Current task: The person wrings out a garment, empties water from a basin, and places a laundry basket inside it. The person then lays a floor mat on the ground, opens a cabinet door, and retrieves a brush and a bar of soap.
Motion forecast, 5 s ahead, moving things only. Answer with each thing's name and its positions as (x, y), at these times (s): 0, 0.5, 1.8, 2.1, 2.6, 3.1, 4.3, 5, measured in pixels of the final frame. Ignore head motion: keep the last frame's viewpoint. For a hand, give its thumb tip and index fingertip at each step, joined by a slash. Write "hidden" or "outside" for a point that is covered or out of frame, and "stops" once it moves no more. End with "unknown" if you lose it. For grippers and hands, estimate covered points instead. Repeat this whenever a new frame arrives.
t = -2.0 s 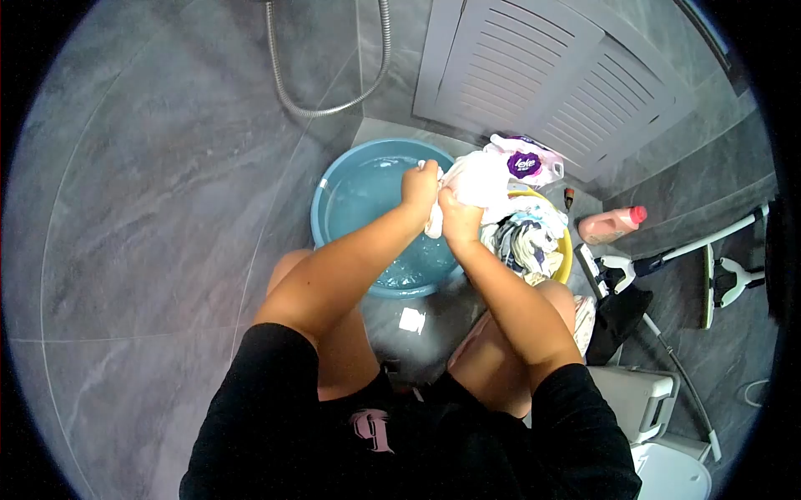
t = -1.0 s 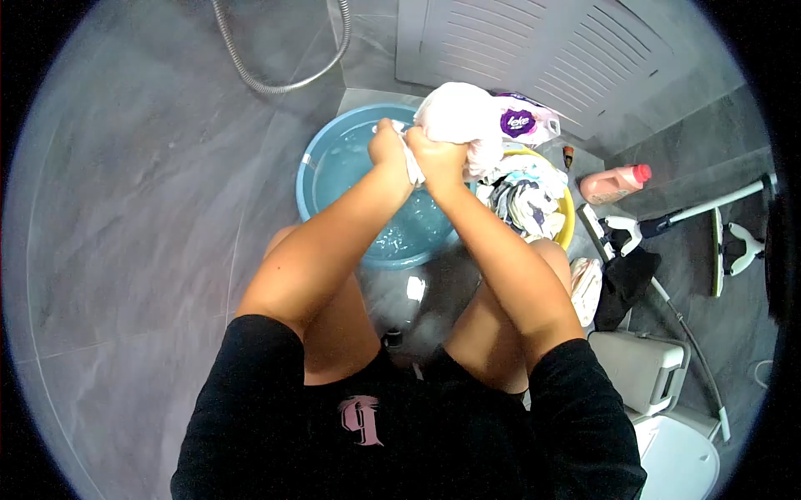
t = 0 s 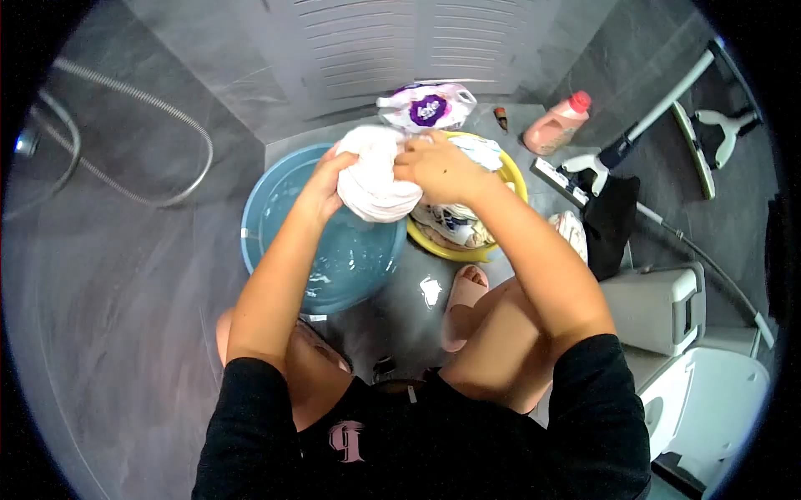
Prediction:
pale pink-white garment: (376, 175) (457, 181) stops
left hand: (360, 157)/(371, 138) (425, 176)/(421, 168) (328, 306)/(306, 294) (314, 303)/(318, 304) (306, 304)/(314, 299) (312, 311)/(321, 307) (291, 283)/(298, 280) (284, 266)/(290, 263)
right hand: (421, 190)/(399, 177) (489, 216)/(495, 173) (361, 292)/(368, 270) (367, 281)/(368, 282) (369, 274)/(366, 277) (372, 288)/(371, 290) (360, 253)/(355, 257) (357, 233)/(355, 235)

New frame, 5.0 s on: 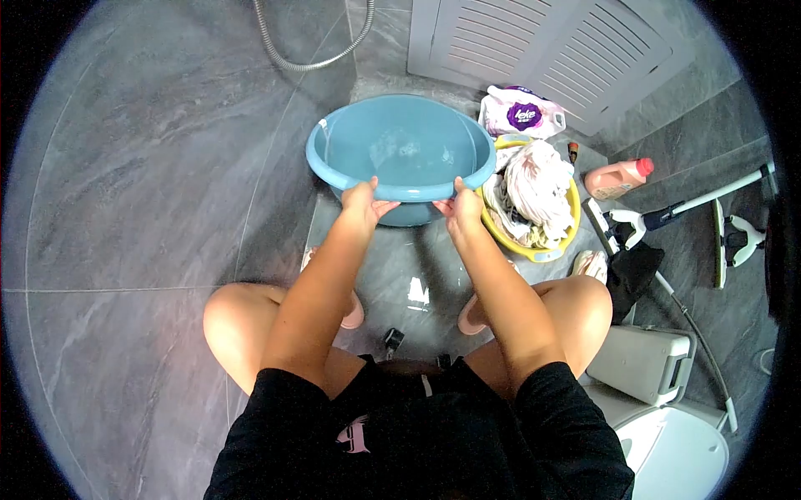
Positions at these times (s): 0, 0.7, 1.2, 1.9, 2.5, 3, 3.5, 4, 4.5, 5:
blue plastic basin: (402, 156) (401, 151) (401, 153) (399, 164) (401, 154) (402, 151) (403, 161) (401, 182) (403, 196) (405, 189)
left hand: (374, 178)/(375, 180) (377, 154)/(377, 154) (373, 171)/(373, 174) (374, 219)/(377, 223) (374, 183)/(375, 185) (376, 174)/(377, 177) (366, 171)/(370, 175) (364, 194)/(372, 194) (367, 195)/(378, 192) (369, 168)/(378, 171)
right hand: (458, 178)/(452, 180) (464, 156)/(454, 157) (453, 180)/(447, 179) (448, 210)/(445, 214) (454, 182)/(448, 185) (458, 171)/(452, 172) (458, 168)/(452, 170) (461, 186)/(454, 186) (467, 194)/(458, 191) (471, 174)/(459, 174)

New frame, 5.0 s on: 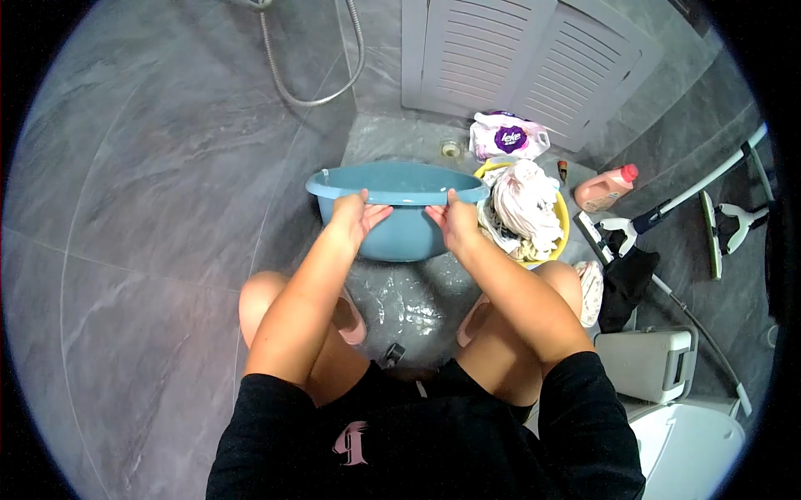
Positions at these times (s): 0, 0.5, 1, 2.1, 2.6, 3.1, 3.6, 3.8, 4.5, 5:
blue plastic basin: (398, 209) (399, 203) (393, 195) (437, 152) (442, 116) (451, 98) (447, 93) (446, 101) (404, 165) (412, 183)
left hand: (365, 189)/(373, 192) (367, 165)/(374, 171) (359, 170)/(359, 156) (403, 203)/(396, 198) (410, 198)/(403, 185) (412, 195)/(404, 189) (415, 201)/(406, 197) (413, 203)/(403, 196) (397, 222)/(394, 203) (335, 203)/(334, 210)
right hand: (452, 191)/(442, 192) (452, 167)/(442, 171) (446, 139)/(440, 145) (415, 117)/(424, 123) (408, 111)/(412, 112) (402, 120)/(411, 118) (404, 133)/(410, 127) (408, 132)/(415, 128) (456, 153)/(460, 150) (487, 184)/(486, 181)

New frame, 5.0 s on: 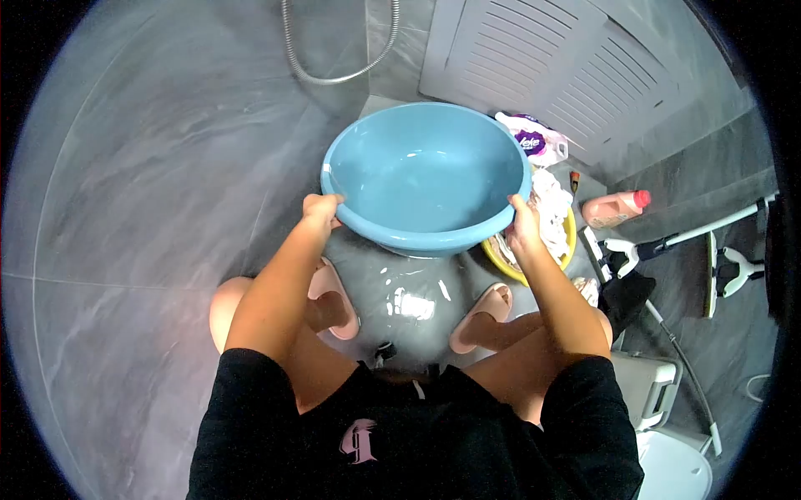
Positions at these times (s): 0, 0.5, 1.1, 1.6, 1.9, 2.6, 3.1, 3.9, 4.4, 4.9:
pale pink-white garment: (549, 210) (549, 210) (549, 210) (549, 210) (549, 210) (549, 210) (549, 210) (561, 218) (553, 223) (525, 218)
blue plastic basin: (425, 179) (400, 193) (399, 207) (397, 215) (396, 215) (409, 209) stops
yellow laundry basket with clothes: (532, 234) (532, 234) (532, 234) (532, 234) (532, 234) (532, 234) (525, 227) (551, 224) (547, 225) (522, 221)
left hand: (342, 195)/(340, 202) (323, 208)/(309, 205) (330, 236)/(316, 233) (332, 246)/(321, 244) (328, 244)/(316, 243) (495, 167)/(496, 158) (519, 166)/(517, 162) (524, 164)/(519, 170) (520, 182)/(507, 190) (491, 191)/(471, 187)
right hand: (511, 196)/(509, 192) (470, 237)/(469, 234) (465, 251)/(472, 247) (466, 254)/(474, 250) (464, 249)/(467, 255) (557, 273)/(553, 283) (555, 276)/(553, 278) (609, 258)/(606, 258) (605, 231)/(604, 236) (575, 229)/(576, 239)

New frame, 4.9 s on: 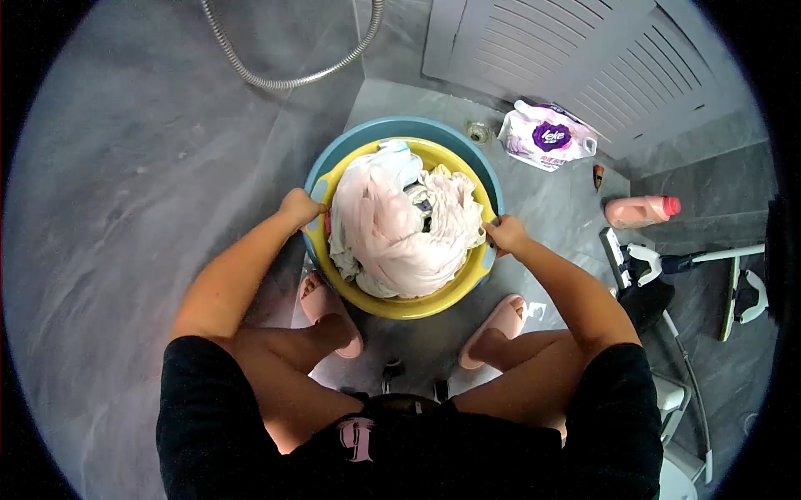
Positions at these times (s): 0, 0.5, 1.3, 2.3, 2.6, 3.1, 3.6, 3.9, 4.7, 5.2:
pale pink-white garment: (394, 225) (394, 228) (394, 222) (397, 230) (408, 231) (461, 228) (567, 249) (572, 253) (585, 255) (585, 255)
blue plastic basin: (403, 212) (403, 212) (403, 212) (410, 219) (411, 220) (468, 221) (564, 247) stops
yellow laundry basket with clothes: (403, 227) (405, 224) (403, 223) (408, 226) (408, 227) (465, 227) (563, 252) stops
left hand: (326, 209)/(310, 209) (331, 212)/(315, 215) (328, 212)/(319, 209) (313, 220)/(308, 225) (328, 223)/(319, 231) (383, 196)/(374, 201) (521, 207)/(512, 212) (537, 210)/(523, 211) (660, 263)/(649, 236) (654, 264)/(650, 251)
right hand: (484, 224)/(492, 236) (482, 215)/(491, 224) (473, 188)/(477, 192) (496, 209)/(502, 193) (493, 217)/(503, 217) (551, 235)/(554, 234) (622, 275)/(623, 277) (621, 288)/(622, 291) (672, 273)/(670, 259) (687, 302)/(682, 286)

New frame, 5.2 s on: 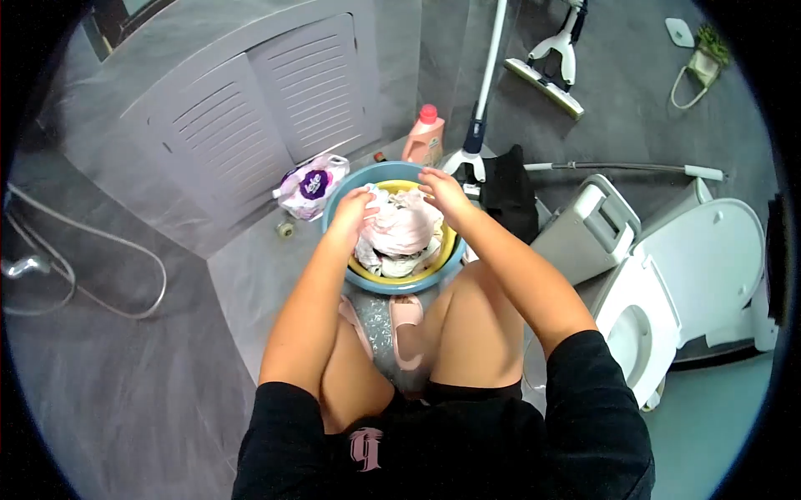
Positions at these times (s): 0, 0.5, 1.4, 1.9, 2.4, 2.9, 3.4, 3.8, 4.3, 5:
folded floral mat with pink base: (480, 241) (480, 241) (485, 235) (506, 213) (404, 140) (258, 236) (253, 290) (250, 326) (250, 325) (283, 268)
left hand: (371, 194)/(371, 188) (412, 181)/(414, 179) (479, 252)/(468, 249) (495, 223)/(494, 210) (386, 153)/(380, 135) (266, 259)/(256, 249) (264, 312)/(252, 307) (244, 342)/(237, 338) (274, 331)/(267, 323) (442, 170)/(444, 172)
right hand: (421, 174)/(422, 168) (460, 158)/(457, 162) (497, 251)/(506, 250) (519, 235)/(523, 227) (436, 159)/(444, 146) (298, 235)/(296, 223) (281, 288)/(279, 280) (271, 328)/(267, 326) (272, 305)/(273, 308) (486, 157)/(484, 154)

